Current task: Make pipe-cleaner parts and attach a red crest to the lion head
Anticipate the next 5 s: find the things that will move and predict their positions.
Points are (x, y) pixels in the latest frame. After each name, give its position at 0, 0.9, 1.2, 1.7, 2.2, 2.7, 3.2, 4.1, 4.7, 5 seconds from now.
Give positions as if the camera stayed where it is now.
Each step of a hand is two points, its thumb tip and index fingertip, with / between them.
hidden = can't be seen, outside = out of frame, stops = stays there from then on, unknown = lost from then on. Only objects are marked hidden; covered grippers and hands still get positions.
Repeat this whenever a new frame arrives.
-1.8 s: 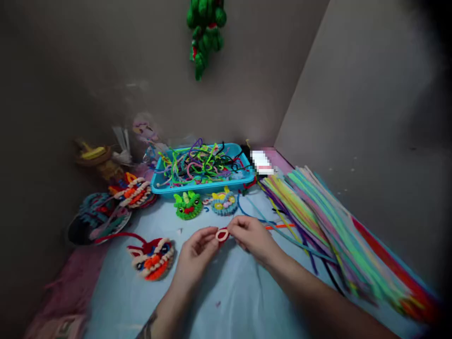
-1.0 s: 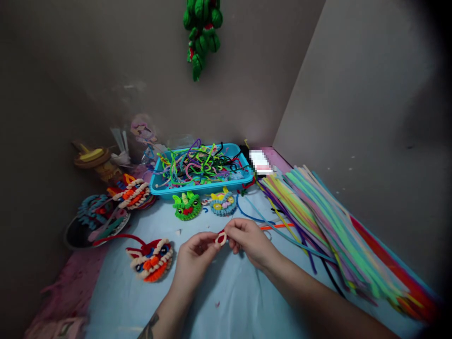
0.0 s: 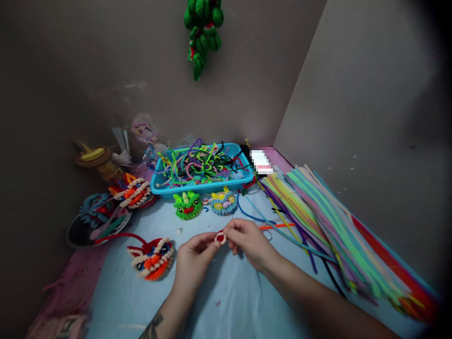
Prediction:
cream pipe-cleaner loop: (220, 238) (218, 237) (216, 235) (221, 238) (219, 242) (177, 225) (159, 237) (171, 240) (216, 245) (209, 239)
red teardrop pipe-cleaner piece: (220, 238) (219, 239) (218, 237) (221, 238) (220, 243) (177, 225) (160, 238) (171, 240) (217, 246) (211, 240)
left hand: (223, 242)/(220, 236) (221, 239)/(217, 234) (218, 237)/(215, 235) (223, 241)/(221, 236) (222, 245)/(219, 241) (194, 272)/(194, 267) (216, 298)/(224, 292) (173, 276)/(176, 270) (218, 245)/(215, 244) (211, 241)/(208, 241)
right hand: (223, 230)/(226, 237) (222, 226)/(226, 236) (222, 225)/(220, 229) (224, 228)/(227, 233) (220, 233)/(223, 240) (178, 215)/(182, 221) (159, 230)/(159, 233) (173, 228)/(178, 232) (233, 232)/(231, 230) (265, 232)/(259, 234)

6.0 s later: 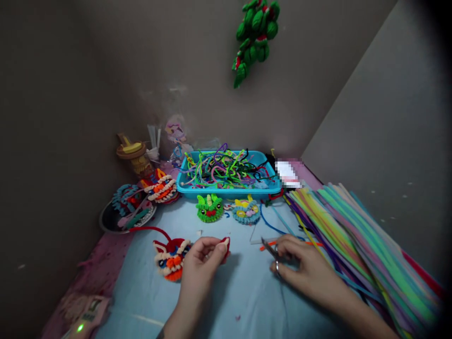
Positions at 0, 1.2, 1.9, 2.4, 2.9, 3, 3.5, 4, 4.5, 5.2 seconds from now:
cream pipe-cleaner loop: (226, 243) (237, 255) (237, 257) (235, 256) (238, 256) (239, 256) (242, 259) (240, 261) (240, 263) (247, 271)
red teardrop pipe-cleaner piece: (226, 246) (237, 251) (235, 253) (235, 251) (237, 252) (238, 252) (240, 254) hidden hidden hidden
small metal scissors: (273, 254) (263, 285) (264, 282) (261, 281) (259, 286) (261, 288) (265, 290) (261, 290) (263, 292) (268, 300)
left hand: (227, 243)/(223, 245) (236, 256)/(232, 258) (233, 257)/(234, 259) (233, 255)/(232, 258) (234, 256)/(234, 257) (236, 257)/(236, 258) (237, 258)/(238, 258) (236, 262)/(239, 268) (241, 264)/(240, 271) (248, 271)/(246, 279)
right hand: (278, 263)/(282, 264) (275, 322)/(277, 302) (273, 317)/(287, 302) (267, 309)/(283, 304) (272, 309)/(273, 314) (276, 310)/(269, 316) (278, 331)/(268, 308) (272, 324)/(269, 306) (274, 327)/(270, 308) (278, 335)/(272, 313)

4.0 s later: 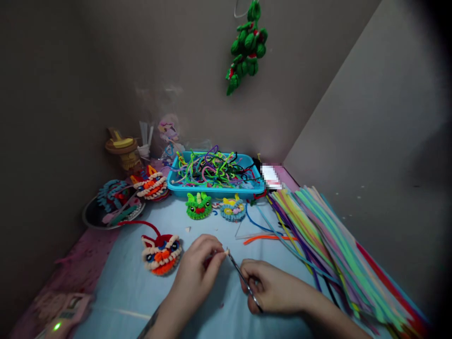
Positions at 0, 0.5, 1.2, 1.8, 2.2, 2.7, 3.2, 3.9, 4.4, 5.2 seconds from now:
cream pipe-cleaner loop: (225, 252) (225, 255) (231, 261) (231, 263) (229, 265) (230, 268) (232, 271) (221, 257) (218, 245) (230, 256)
small metal scissors: (244, 280) (245, 281) (249, 288) (250, 287) (249, 287) (248, 290) (255, 299) (251, 258) (253, 228) (255, 231)
left hand: (222, 253)/(225, 258) (226, 255)/(225, 262) (232, 260)/(230, 268) (232, 262)/(229, 272) (229, 264)/(226, 272) (233, 268)/(230, 278) (233, 273)/(231, 282) (223, 256)/(221, 262) (217, 242)/(212, 240) (231, 252)/(223, 253)
right hand: (251, 309)/(250, 293) (253, 311)/(250, 295) (257, 318)/(252, 299) (252, 324)/(254, 298) (252, 316)/(257, 296) (259, 315)/(253, 307) (266, 333)/(253, 303) (247, 278)/(252, 276) (264, 235)/(259, 239) (238, 252)/(234, 257)

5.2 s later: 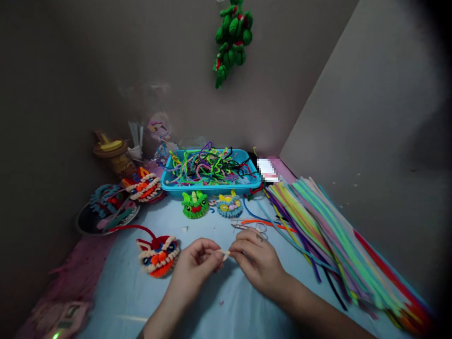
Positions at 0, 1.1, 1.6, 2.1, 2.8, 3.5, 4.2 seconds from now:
cream pipe-cleaner loop: (226, 255) (227, 252) (224, 249) (225, 252) (223, 249) (221, 260) (221, 263)
left hand: (226, 251)/(220, 252) (228, 255)/(224, 258) (224, 252)/(220, 261) (224, 255)/(222, 261) (223, 251)/(219, 261) stops
right hand: (234, 250)/(230, 255) (233, 244)/(236, 254) (230, 244)/(229, 246) (229, 243)/(232, 252) (226, 246)/(227, 244) (224, 255)/(226, 259) (219, 259)/(228, 264)

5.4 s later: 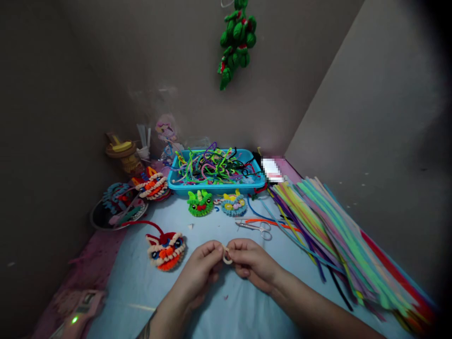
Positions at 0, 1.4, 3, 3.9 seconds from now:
left hand: (227, 246)/(224, 259) (220, 238)/(220, 243) (228, 260)/(228, 273) unknown
right hand: (226, 253)/(231, 258) (225, 253)/(229, 256) (235, 249)/(235, 256) (230, 251)/(226, 253)

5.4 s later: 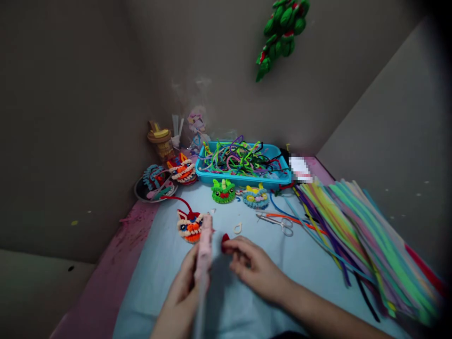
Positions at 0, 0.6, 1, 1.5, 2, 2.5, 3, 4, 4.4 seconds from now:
pink hot glue gun: (205, 250) (282, 214) (260, 231) (250, 231) (251, 233) (253, 235) (251, 234) (254, 236) (255, 237)
left hand: (208, 269)/(206, 241) (223, 250)/(223, 237) (228, 249)/(228, 241) (224, 249)/(229, 246) stops
right hand: (229, 260)/(223, 247) (270, 236)/(271, 247) (255, 247)/(244, 233) (248, 246)/(235, 227) (249, 247)/(237, 228) (252, 250)/(239, 230) (250, 248)/(238, 231) (253, 250)/(241, 234) (255, 253)/(242, 232)

